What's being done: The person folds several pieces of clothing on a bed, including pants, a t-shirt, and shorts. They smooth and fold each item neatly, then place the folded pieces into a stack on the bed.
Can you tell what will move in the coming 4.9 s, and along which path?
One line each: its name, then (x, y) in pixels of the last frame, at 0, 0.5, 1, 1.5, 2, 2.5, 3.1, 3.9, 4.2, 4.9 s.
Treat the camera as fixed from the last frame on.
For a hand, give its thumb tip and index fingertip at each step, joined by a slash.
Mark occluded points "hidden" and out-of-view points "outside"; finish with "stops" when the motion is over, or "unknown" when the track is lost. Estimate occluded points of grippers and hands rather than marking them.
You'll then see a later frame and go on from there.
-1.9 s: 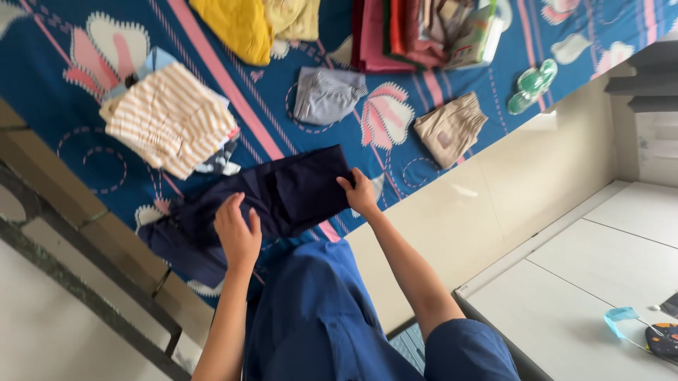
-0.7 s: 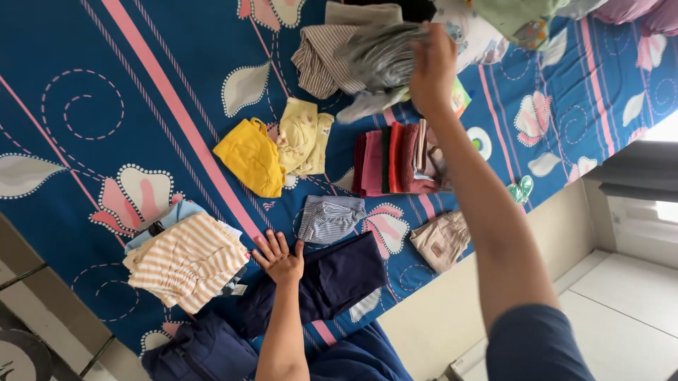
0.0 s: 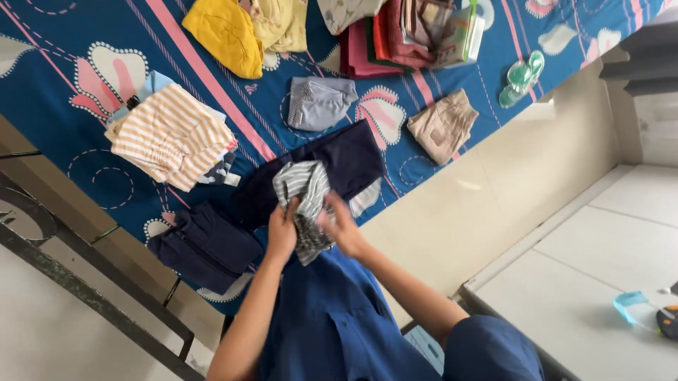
grey striped pants: (305, 204) (400, 210) (547, 191) (480, 193) (342, 161) (339, 162) (347, 163) (354, 160) (357, 145) (358, 163)
navy blue pants: (328, 164) (328, 164) (312, 181) (403, 110) stops
left hand: (301, 181)/(313, 178) (299, 203)/(297, 192) (349, 172)/(334, 169) (358, 173)/(374, 172) (269, 197)/(250, 192) (277, 209)/(258, 206) (262, 210)/(243, 207) (264, 203)/(247, 204) (254, 200)/(250, 200) (265, 206)/(247, 202)
right hand: (347, 181)/(358, 168) (445, 236)/(449, 221) (593, 249)/(610, 246) (446, 258)/(460, 231) (383, 184)/(383, 186) (358, 183)/(360, 193) (439, 136)/(448, 144) (462, 122)/(468, 130) (469, 78)/(475, 87) (468, 133)/(472, 140)

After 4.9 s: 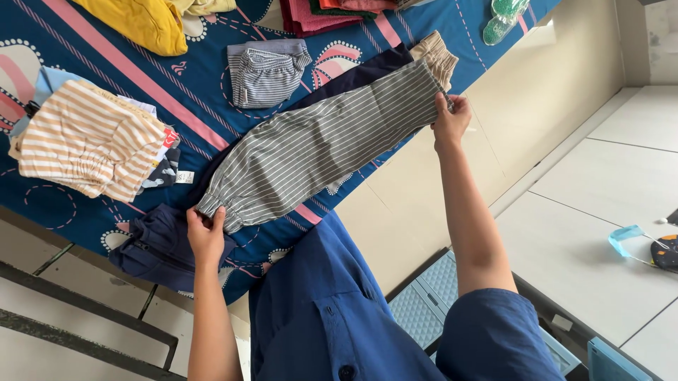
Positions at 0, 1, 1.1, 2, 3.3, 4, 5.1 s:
grey striped pants: (318, 145) (296, 159) (298, 155) (282, 160) (283, 164) (225, 196) (227, 187)
left hand: (224, 206)/(205, 204) (190, 234)/(187, 218) (199, 220)/(175, 211) (192, 222)/(174, 220) (296, 172)/(283, 144) (193, 214)/(181, 200) (273, 193)/(246, 158)
right hand: (440, 91)/(446, 98) (415, 111)/(422, 109) (400, 119)/(417, 114) (377, 123)/(385, 136) (369, 149)/(381, 140) (260, 223)/(258, 202) (261, 198)/(273, 193)

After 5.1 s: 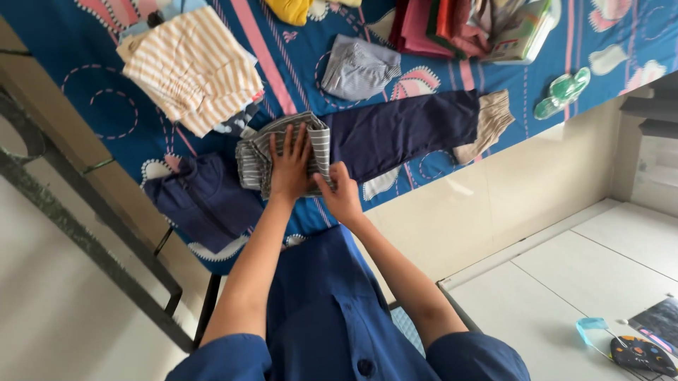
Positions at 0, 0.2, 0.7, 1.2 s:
grey striped pants: (284, 156) (273, 155) (271, 160) (263, 169)
left hand: (319, 177)/(310, 136) (297, 173)/(292, 138) (228, 176)/(232, 159) (292, 157)/(296, 130)
right hand: (316, 176)/(327, 175) (287, 181)/(300, 178) (247, 192)/(252, 176) (290, 183)/(298, 172)

